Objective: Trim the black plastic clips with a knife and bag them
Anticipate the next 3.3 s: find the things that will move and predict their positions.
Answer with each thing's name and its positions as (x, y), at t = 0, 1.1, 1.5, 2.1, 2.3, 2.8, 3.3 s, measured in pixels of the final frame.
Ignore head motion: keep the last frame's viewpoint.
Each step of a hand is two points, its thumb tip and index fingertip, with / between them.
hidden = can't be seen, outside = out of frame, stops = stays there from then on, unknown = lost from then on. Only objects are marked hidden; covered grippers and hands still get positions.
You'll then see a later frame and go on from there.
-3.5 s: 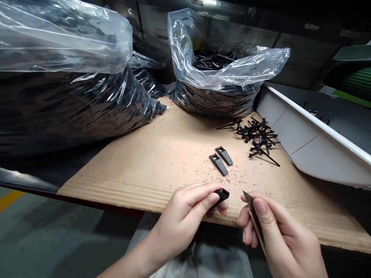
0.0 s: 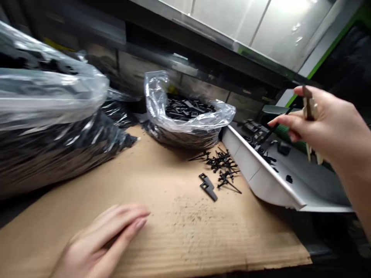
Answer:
small metal trimming knife: (309, 116) (215, 275) (238, 236) (245, 180) (211, 249) (208, 253) (209, 248)
black plastic clip: hidden (168, 213) (172, 227) (189, 240) (193, 241) (194, 244) (194, 247)
branched black plastic sprue: (268, 135) (192, 219) (201, 203) (231, 181) (240, 174) stops
flat black slotted plastic lever: hidden (198, 239) (203, 223) (204, 220) stops
right hand: (275, 120)/(284, 96) (207, 258)/(198, 253) (222, 228)/(216, 219) (237, 199)/(241, 177) (220, 259)/(209, 247) (211, 262)/(204, 251) (216, 254)/(212, 276)

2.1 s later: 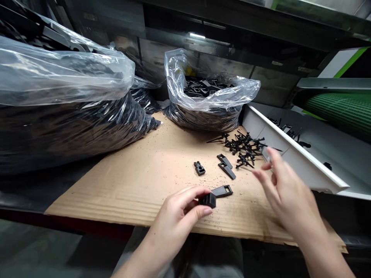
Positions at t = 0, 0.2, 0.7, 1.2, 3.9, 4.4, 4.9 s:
small metal trimming knife: (267, 156) (227, 212) (224, 214) (225, 211) (247, 217) (240, 224) (231, 233)
black plastic clip: (207, 201) (211, 202) (211, 205) (211, 207) hidden (216, 227) (210, 219)
branched black plastic sprue: (251, 161) (262, 155) stops
left hand: (208, 206)/(214, 195) (210, 209)/(219, 198) (207, 210)/(219, 197) (206, 211)/(219, 199) (198, 253)/(196, 255) (220, 238)/(227, 224) (214, 229)/(221, 215)
right hand: (256, 173)/(262, 153) (235, 220)/(225, 210) (227, 222)/(220, 212) (231, 215)/(227, 232) (241, 212)/(235, 207) unknown

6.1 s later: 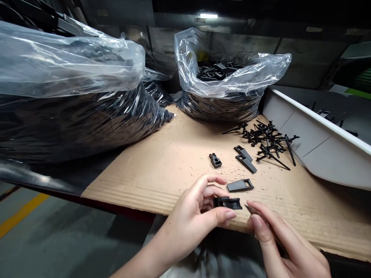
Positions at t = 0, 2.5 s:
left hand: (231, 209)/(228, 189) (227, 202)/(235, 196)

